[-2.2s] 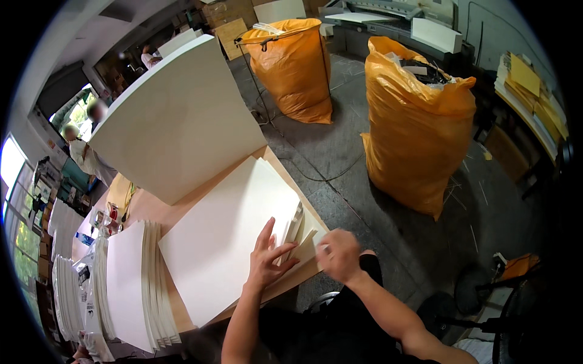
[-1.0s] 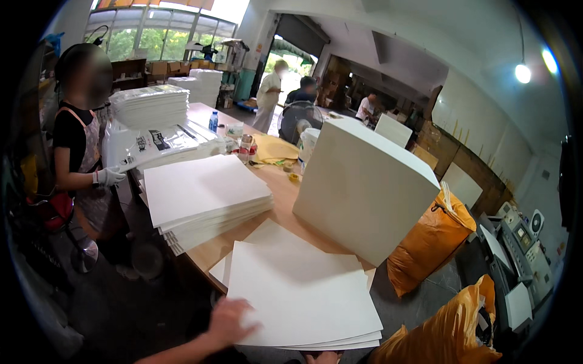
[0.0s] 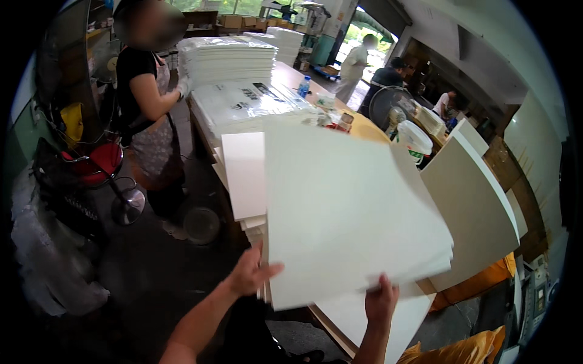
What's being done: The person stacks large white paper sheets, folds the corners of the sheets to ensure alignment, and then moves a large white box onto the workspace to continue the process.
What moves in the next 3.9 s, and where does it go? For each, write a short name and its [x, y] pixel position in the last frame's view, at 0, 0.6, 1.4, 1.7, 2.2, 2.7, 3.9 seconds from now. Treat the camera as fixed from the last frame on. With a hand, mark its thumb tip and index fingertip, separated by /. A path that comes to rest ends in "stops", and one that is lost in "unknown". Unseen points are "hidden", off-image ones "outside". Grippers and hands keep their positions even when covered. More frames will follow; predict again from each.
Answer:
batch of large white paper sheets: [351, 217] [293, 167] [352, 209] stops
batch of large white paper sheets: [387, 323] [387, 323] [440, 335] [449, 344] [458, 340] [468, 343] [472, 341]
left hand: [281, 267]/[281, 240] [249, 187]/[254, 188] [375, 342]/[381, 343] [371, 340]/[376, 342] [373, 339]/[379, 341] [370, 355]/[383, 344] [378, 342]/[392, 339]
right hand: [382, 276]/[385, 263] [323, 192]/[319, 196] outside outside [395, 360]/outside [405, 350]/[397, 356] [405, 349]/[397, 359]

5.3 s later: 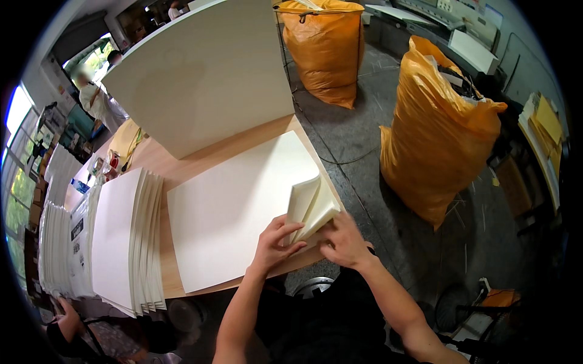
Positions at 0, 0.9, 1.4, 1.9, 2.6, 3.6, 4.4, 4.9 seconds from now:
batch of large white paper sheets: [241, 207] [261, 206] [259, 204] [253, 203] stops
left hand: [307, 247]/[305, 224] [320, 244]/[323, 224] [308, 233]/[317, 218] [321, 247]/[317, 224] [310, 232]/[317, 220] [318, 242]/[321, 225] [317, 244]/[319, 225] [317, 244]/[324, 226]
right hand: [325, 242]/[326, 232] [341, 244]/[339, 238] [344, 219]/[354, 227] [337, 201]/[339, 217] [333, 207]/[341, 218] [336, 202]/[343, 216] [339, 201]/[343, 216] [330, 244]/[326, 232]

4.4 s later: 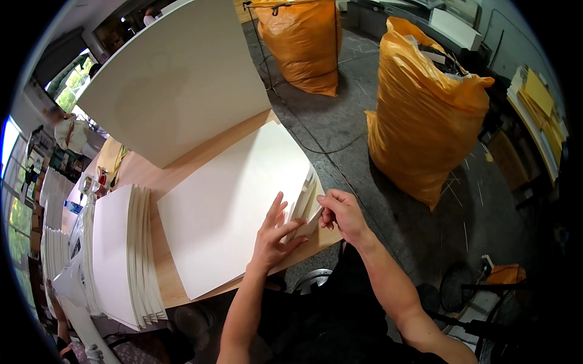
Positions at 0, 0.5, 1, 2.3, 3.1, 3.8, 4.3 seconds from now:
right hand: [321, 195]/[328, 211] [318, 240]/[312, 228] [320, 239]/[313, 228] [325, 197]/[325, 211] [326, 200]/[328, 214] [342, 192]/[333, 218] [344, 196]/[338, 218]

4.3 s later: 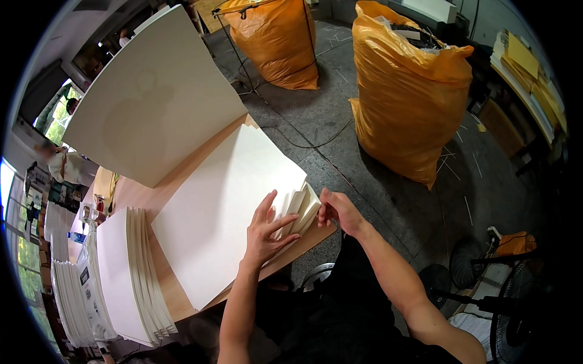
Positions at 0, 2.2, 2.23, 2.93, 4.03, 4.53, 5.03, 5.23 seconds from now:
batch of large white paper sheets: [226, 209] [226, 209] [226, 209] [227, 208] [224, 211] [223, 214] [210, 224] [209, 227]
left hand: [297, 234]/[297, 215] [297, 235]/[294, 216] [297, 235]/[294, 216] [290, 231]/[292, 214] [295, 235]/[298, 216] [296, 229]/[283, 198] [297, 222]/[286, 192] [283, 244]/[271, 227]
right hand: [325, 190]/[324, 213] [330, 187]/[326, 215] [330, 187]/[326, 215] [317, 205]/[323, 216] [337, 180]/[336, 194] [320, 186]/[326, 182] [300, 186]/[291, 188] [302, 182]/[298, 181]

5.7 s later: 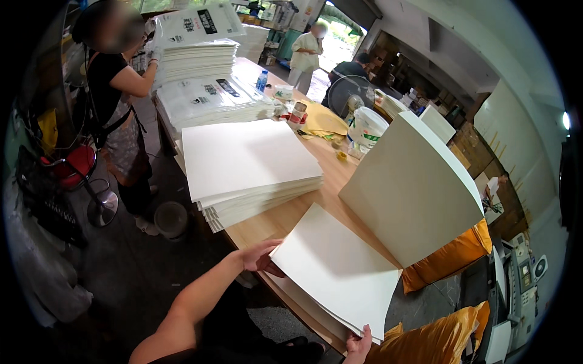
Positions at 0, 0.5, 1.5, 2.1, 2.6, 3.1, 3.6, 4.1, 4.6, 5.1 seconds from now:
batch of large white paper sheets: [339, 268] [309, 193] [256, 153] stops
thin stack of white paper sheets: [305, 303] [305, 303] [305, 303] [305, 303] [305, 303] [305, 303] [305, 303] [305, 303] [316, 288] [327, 273]
few white paper sheets: hidden hidden [436, 156] [436, 156] [435, 156] [441, 155] [438, 155] [440, 158] [324, 273] [325, 271]
left hand: [280, 243]/[292, 250] [244, 225]/[253, 207] [196, 182]/[188, 168] [460, 162]/[456, 157] [453, 169]/[448, 167] [456, 178]/[453, 170] [457, 176]/[454, 172] [466, 195]/[462, 190] [325, 331]/[327, 326] [319, 327]/[322, 321]
right hand: [368, 324]/[365, 321] [368, 269]/[362, 260] [331, 225]/[336, 226] [453, 270]/[448, 281] [478, 203]/[478, 211] [489, 196]/[486, 197] [491, 197]/[486, 200] [446, 314]/[436, 321] [394, 335]/[371, 329] [371, 326]/[364, 328]

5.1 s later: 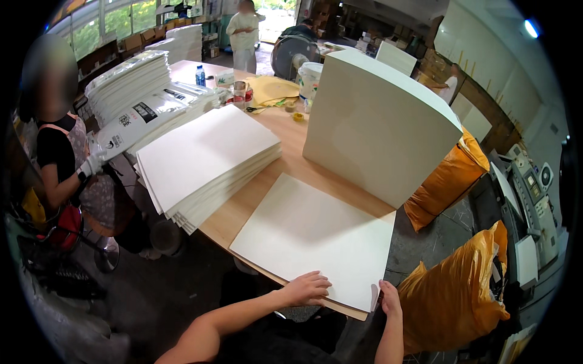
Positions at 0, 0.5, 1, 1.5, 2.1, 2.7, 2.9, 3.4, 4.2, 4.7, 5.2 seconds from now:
thin stack of white paper sheets: [317, 238] [326, 245] [320, 274] [340, 227] [340, 226] [332, 232] [339, 228] [318, 250] [301, 264] [207, 141] [207, 153]
left hand: [322, 296]/[323, 289] [260, 235]/[250, 225] [257, 268]/[258, 266] [262, 220]/[265, 209] [265, 221]/[267, 211] [260, 230]/[263, 222] [260, 232]/[263, 226] [255, 257]/[257, 251] [243, 286]/[248, 271] [149, 195]/[151, 186] [165, 179]/[169, 178]
right hand: [382, 280]/[376, 284] [377, 288]/[378, 292] [387, 293]/[384, 289] [396, 279]/[399, 268] [392, 279]/[394, 271] [391, 279]/[393, 269] [385, 284]/[389, 272] [389, 288]/[387, 281] [386, 272]/[371, 280] [345, 276]/[352, 265] [343, 281]/[352, 269]

